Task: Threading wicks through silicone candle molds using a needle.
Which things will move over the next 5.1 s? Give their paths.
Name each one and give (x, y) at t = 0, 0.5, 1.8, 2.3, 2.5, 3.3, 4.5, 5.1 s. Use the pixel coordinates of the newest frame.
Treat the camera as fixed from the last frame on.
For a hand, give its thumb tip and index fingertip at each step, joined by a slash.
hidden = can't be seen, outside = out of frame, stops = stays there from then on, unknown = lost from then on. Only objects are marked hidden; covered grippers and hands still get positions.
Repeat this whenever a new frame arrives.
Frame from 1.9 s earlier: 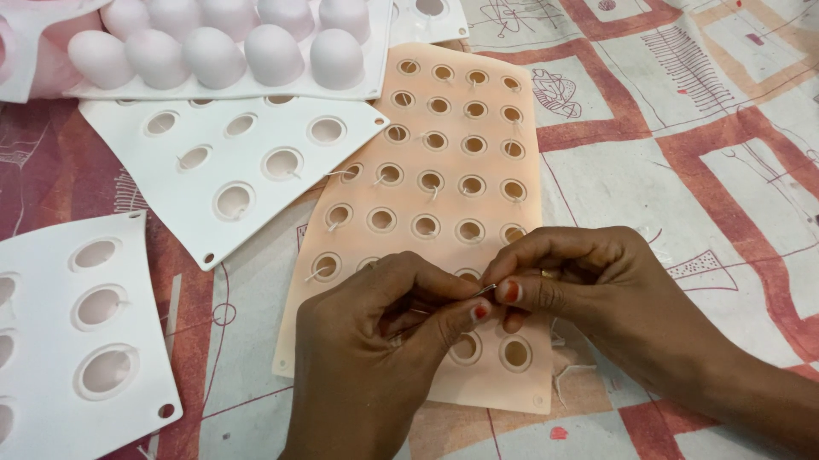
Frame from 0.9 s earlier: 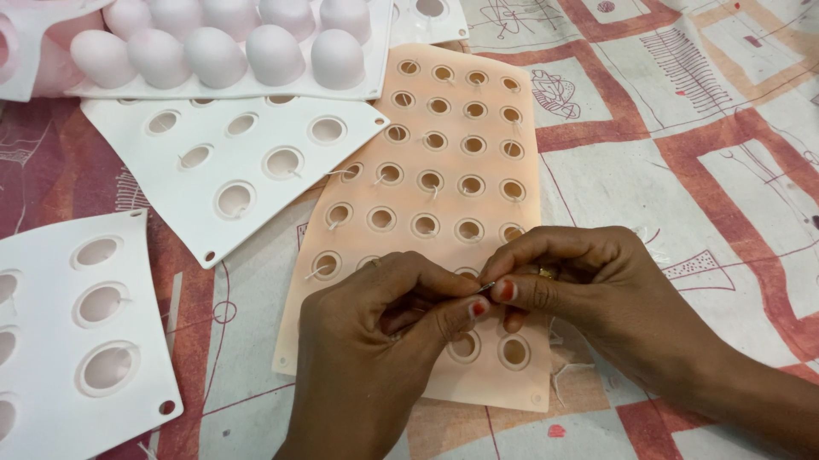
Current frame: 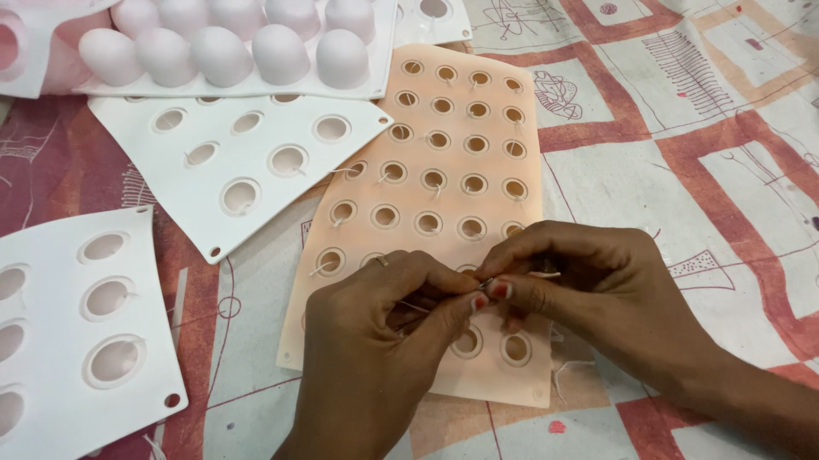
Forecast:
peach silicone mold: (426, 225) (426, 225) (426, 225) (426, 225) (426, 225) (450, 186) (443, 201) (442, 230)
long metal needle: (442, 303) (479, 306) (462, 332) (513, 252) (538, 231) (531, 353) (445, 350) (416, 297)
short white wick: (518, 277) hidden (512, 312) (588, 227) (615, 208) (626, 442) (460, 405) hidden
left hand: (475, 306)/(474, 290) (478, 314)/(476, 299) (496, 337)/(490, 331) (391, 239)/(389, 219) (451, 360)/(417, 280) (403, 265)/(407, 259) (411, 289)/(404, 251) (399, 283)/(393, 251)
right hand: (507, 289)/(487, 272) (490, 312)/(499, 304) (518, 334)/(509, 310) (611, 242)/(599, 233) (631, 217)/(625, 216) (622, 428)/(632, 414) (489, 408)/(521, 418) (459, 389)/(458, 390)

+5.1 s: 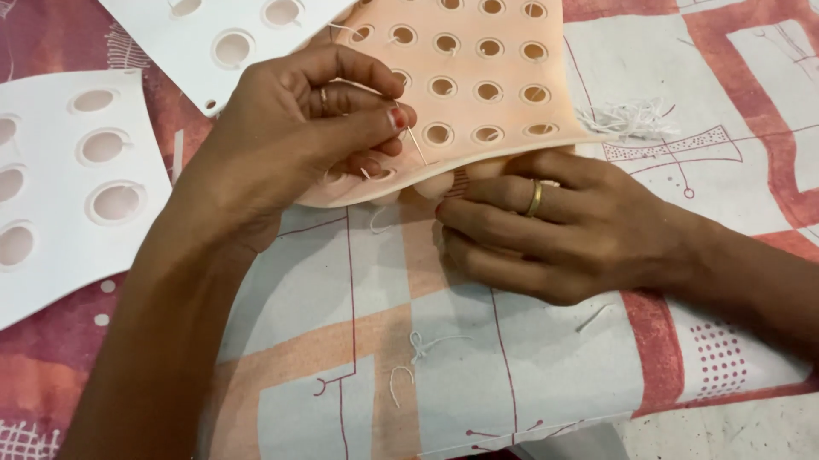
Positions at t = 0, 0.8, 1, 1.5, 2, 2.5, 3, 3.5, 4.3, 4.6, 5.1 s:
peach silicone mold: (448, 83) (457, 180) (429, 155) (437, 96) (442, 78) (442, 77) (442, 82) (441, 82) (420, 72) (413, 58) (413, 58)
long metal needle: (416, 143) (447, 163) (456, 168) (458, 169) (460, 170) (504, 114) (521, 87) outside (562, 44) (526, 89) (428, 64)
right hand: (457, 232)/(455, 229) (461, 180)/(442, 165) (456, 189)/(439, 173) (467, 186)/(455, 176) (498, 153)/(478, 145) (514, 121)/(492, 116) (537, 74)/(510, 83) outside (589, 21)/(571, 26) (555, 59)/(537, 74) (610, 105)/(588, 99)

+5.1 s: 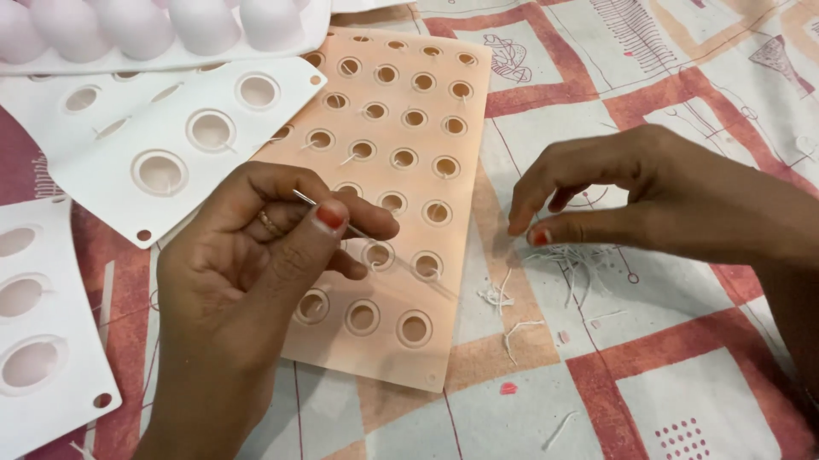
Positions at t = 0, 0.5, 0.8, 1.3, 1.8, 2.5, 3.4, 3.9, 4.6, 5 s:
long metal needle: (352, 230) (349, 223) (370, 220) (391, 267) hidden hidden (425, 247) (429, 247) (436, 247) (438, 242)
short white wick: hidden hidden hidden (503, 247) (461, 285) (560, 226) (475, 295) (481, 283) (487, 284) (455, 235)
left hand: (327, 217)/(333, 206) (334, 216)/(355, 222) (360, 231)/(386, 226) (393, 264)/(417, 264) (451, 308)/(430, 285) (430, 290)/(429, 282) (430, 275)/(429, 273) (371, 265)/(408, 222) (421, 255)/(420, 250) (425, 255)/(423, 249)
right hand: (539, 223)/(520, 215) (571, 247)/(548, 197) (563, 260)/(551, 206) (525, 246)/(516, 233) (488, 289)/(471, 271) (545, 227)/(530, 208) (457, 274)/(444, 238) (471, 249)/(454, 249) (472, 228)/(458, 263) (468, 236)/(438, 216)

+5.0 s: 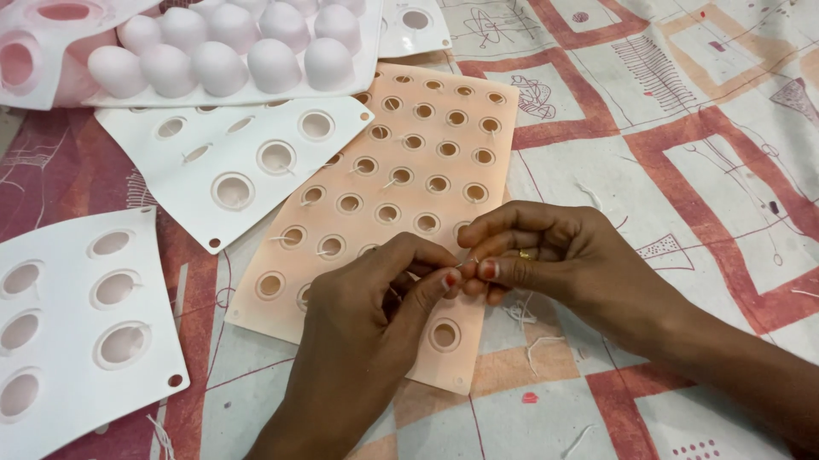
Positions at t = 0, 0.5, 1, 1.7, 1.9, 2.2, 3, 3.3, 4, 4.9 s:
short white wick: (475, 261) (493, 286) (493, 290) (496, 291) (496, 290) (492, 290) (468, 268) (469, 259) (485, 256) (486, 258)
right hand: (487, 263)/(460, 243) (482, 265)/(463, 268) (479, 268)/(461, 273) (482, 269)/(465, 273) (483, 269)/(465, 270) (486, 263)/(471, 274) (486, 250)/(478, 275) (476, 263)/(454, 249) (479, 259)/(461, 272) (476, 266)/(460, 273)

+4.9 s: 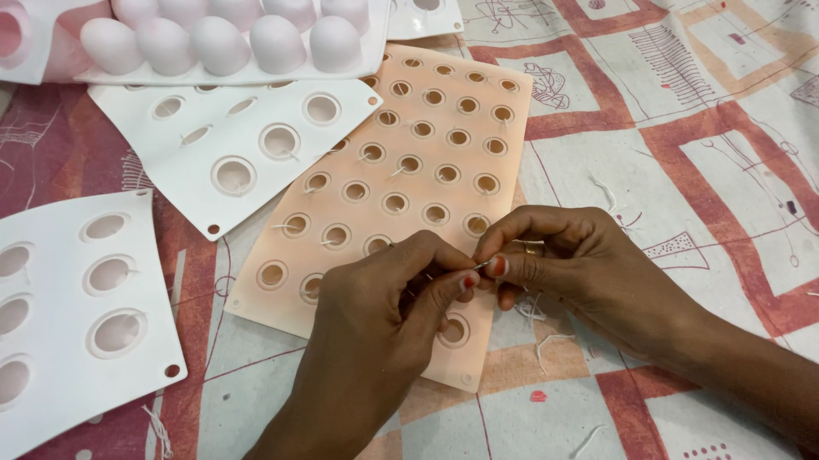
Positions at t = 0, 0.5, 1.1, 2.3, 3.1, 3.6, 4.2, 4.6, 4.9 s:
peach silicone mold: (395, 202) (395, 202) (395, 202) (393, 194) (411, 184) (410, 183) (402, 199) (398, 201) (400, 207)
long metal needle: (472, 268) (471, 274) (480, 271) hidden (464, 319) (439, 323) (422, 330) (391, 272) (360, 268)
short white wick: (505, 252) (500, 269) (493, 290) hidden hidden outside (408, 393) (400, 373) (414, 355)
left hand: (468, 279)/(466, 278) (469, 284)/(468, 282) (473, 285)/(472, 281) (389, 278)/(380, 280) (381, 244)/(373, 257) (384, 248)/(378, 252) (401, 264)/(395, 261) (411, 286)/(409, 272) (400, 300)/(406, 277)
right hand: (495, 261)/(477, 267) (502, 279)/(484, 262) (512, 275)/(494, 248) unknown

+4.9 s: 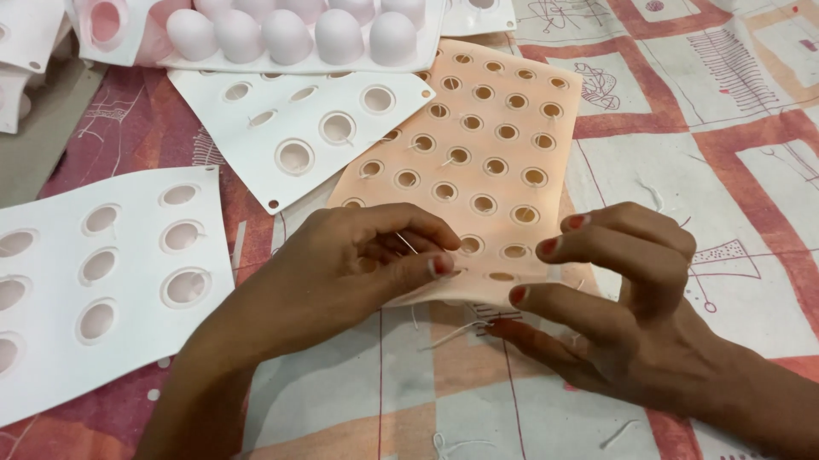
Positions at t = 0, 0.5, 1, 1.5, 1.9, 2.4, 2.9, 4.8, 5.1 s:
peach silicone mold: (450, 189) (447, 194) (445, 202) (441, 201) (439, 203) (439, 205) (445, 197) (498, 189) (503, 219)
long metal needle: (409, 245) (448, 284) (479, 259) (495, 244) (497, 240) (526, 208) (571, 165) (631, 112) (631, 119)
short white wick: (456, 332) (456, 316) (457, 300) (459, 300) (460, 297) (455, 298) (452, 302) hidden hidden
left hand: (446, 277)/(451, 258) (442, 264)/(456, 232) (471, 330)/(477, 223) (458, 316)/(458, 276) (459, 307)/(457, 295) (455, 305)/(451, 290) (370, 214)/(351, 192) (386, 245)/(383, 240) (364, 175)/(357, 156)
right hand: (495, 332)/(520, 297) (504, 406)/(471, 319) (521, 376)/(471, 281) (539, 339)/(487, 255) (544, 324)/(499, 244) (571, 277)/(531, 210) (615, 216)/(579, 169) (681, 107)/(645, 106) (683, 111)/(650, 98)

